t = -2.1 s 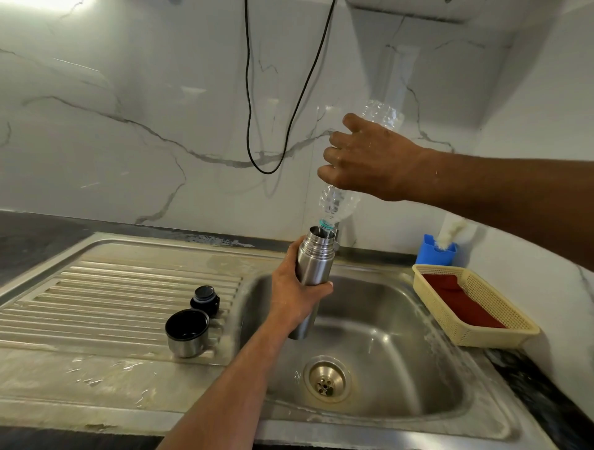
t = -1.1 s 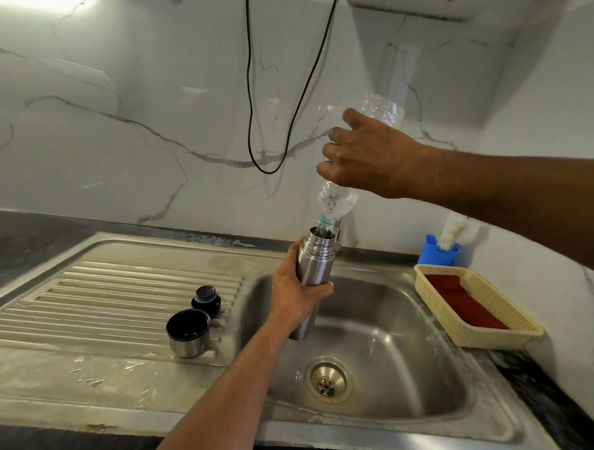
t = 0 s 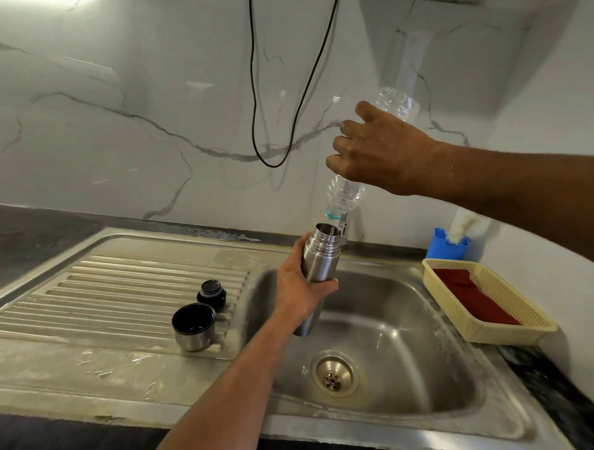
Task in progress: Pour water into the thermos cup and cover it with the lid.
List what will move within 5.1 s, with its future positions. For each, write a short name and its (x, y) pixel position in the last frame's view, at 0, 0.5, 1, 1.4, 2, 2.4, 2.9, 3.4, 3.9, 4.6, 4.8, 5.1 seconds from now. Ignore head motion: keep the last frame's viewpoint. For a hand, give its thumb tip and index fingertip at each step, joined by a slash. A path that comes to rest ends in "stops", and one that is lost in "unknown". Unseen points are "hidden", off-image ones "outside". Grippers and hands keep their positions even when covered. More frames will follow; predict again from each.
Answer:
stainless steel thermos flask: (316, 276) (306, 270) (291, 252) (250, 220) (228, 231) (225, 233) stops
clear plastic water bottle: (368, 152) (376, 261) (354, 284) (344, 285) (342, 285) (342, 286) (340, 285) (339, 283) (337, 280) (326, 294) (328, 292) (327, 289)
teal bottle cap: hidden hidden hidden (220, 387) (220, 387) (220, 387) (220, 387) (225, 378) (250, 338) (290, 248) (306, 255) hidden
left hand: (336, 286)/(313, 236) (327, 277)/(301, 229) (313, 254)/(286, 220) (271, 217)/(242, 192) (248, 227)/(219, 204) (248, 230)/(214, 206) (245, 252)/(206, 208) (235, 398)/(229, 366) (258, 354)/(262, 338) (301, 249)/(295, 243) (307, 253)/(303, 250) (310, 256)/(303, 255)
right hand: (378, 156)/(355, 150) (351, 272)/(369, 254) (333, 288)/(350, 273) (325, 292)/(343, 274) (323, 293)/(339, 274) (322, 293)/(339, 275) (322, 293)/(341, 276) (321, 294)/(340, 275) (319, 295)/(337, 275) (306, 306)/(322, 283) (312, 302)/(327, 282) (313, 302)/(327, 280)

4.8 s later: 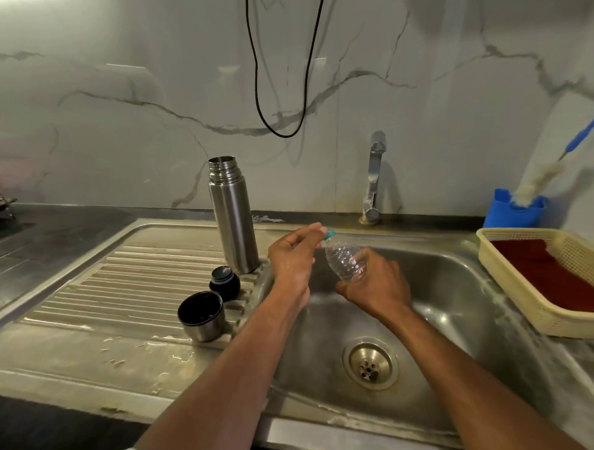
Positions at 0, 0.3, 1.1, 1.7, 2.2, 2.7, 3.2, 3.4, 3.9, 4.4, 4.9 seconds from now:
clear plastic water bottle: (354, 275) (352, 271) (350, 274) (347, 274) (350, 298) (341, 281) (339, 275) (338, 271) (320, 197) (322, 186) (317, 189)
teal bottle cap: (327, 234) hidden hidden hidden hidden (303, 239) (303, 229) (306, 229) (318, 149) (326, 147) (316, 147)
left hand: (324, 232)/(321, 228) (328, 235)/(322, 233) (323, 239)/(318, 236) (323, 233)/(319, 237) (326, 232)/(331, 241) (319, 230)/(317, 241) (317, 228)/(313, 228) (317, 230)/(310, 226) (307, 236)/(297, 232) (290, 256)/(289, 237) (292, 251)/(290, 234)
right hand: (335, 287)/(352, 263) (335, 287)/(352, 261) (344, 285)/(356, 252) (333, 286)/(348, 257) (325, 308)/(326, 301) (313, 294)/(336, 265) (318, 283)/(333, 261) (318, 283)/(332, 252) (311, 198)/(332, 185) (316, 188)/(333, 180) (317, 200)/(337, 184)

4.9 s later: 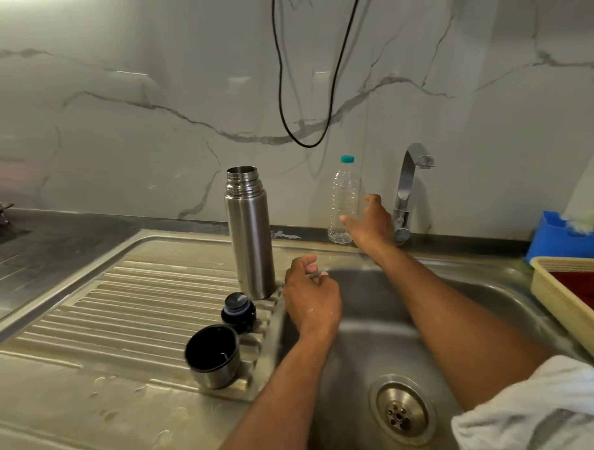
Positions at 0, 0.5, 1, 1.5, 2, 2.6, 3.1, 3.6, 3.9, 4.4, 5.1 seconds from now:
black thermos stopper: (239, 312) (239, 312) (239, 308) (274, 279) (243, 142) (235, 172) (236, 176) stops
left hand: (316, 276)/(314, 256) (279, 207)/(270, 189) (258, 244)/(221, 209) (253, 243)/(216, 213) (262, 248)/(233, 214) (255, 254)/(232, 215) stops
right hand: (342, 217)/(364, 200) (280, 317)/(277, 307) (245, 335)/(247, 300) (276, 300)/(282, 269) (248, 152)/(240, 113) (230, 169)/(220, 158) (224, 180)/(226, 161) (229, 182)/(219, 164) (212, 182)/(244, 171) (199, 179)/(257, 171) (209, 182)/(246, 170)

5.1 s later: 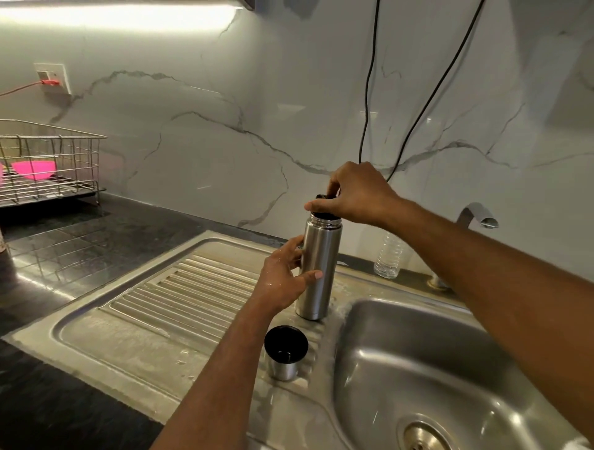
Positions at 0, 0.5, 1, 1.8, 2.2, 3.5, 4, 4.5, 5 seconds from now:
steel thermos cup lid: (286, 352) (286, 352) (286, 352) (286, 352) (286, 352) (346, 187) (325, 206) stops
left hand: (322, 274)/(308, 236) (321, 273)/(307, 237) (327, 271)/(313, 242) (333, 269)/(314, 249) (333, 270)/(310, 241) (331, 267)/(301, 207) (331, 266)/(300, 211) stops
right hand: (304, 206)/(331, 201) (304, 212)/(322, 201) (315, 215)/(308, 198) (309, 217)/(321, 213) (303, 211)/(333, 200) (353, 200)/(324, 167) (331, 210)/(304, 187) (321, 222)/(313, 194) (314, 212)/(316, 187)

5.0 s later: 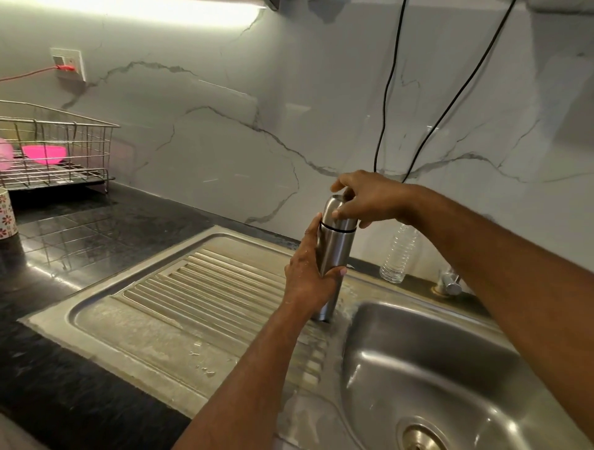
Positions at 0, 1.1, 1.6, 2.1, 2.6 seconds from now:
stainless steel thermos flask: (332, 264) (332, 263) (329, 268) (327, 246) (326, 239)
steel thermos cup lid: (341, 212) (340, 215) (338, 212) (336, 197) (333, 194)
left hand: (343, 270)/(315, 214) (343, 267)/(312, 216) (337, 290)/(312, 240) (326, 282)/(314, 251) (328, 269)/(316, 244)
right hand: (332, 214)/(333, 190) (323, 208)/(343, 198) (325, 243)/(352, 217) (316, 249)/(334, 223) (316, 237)/(333, 218)

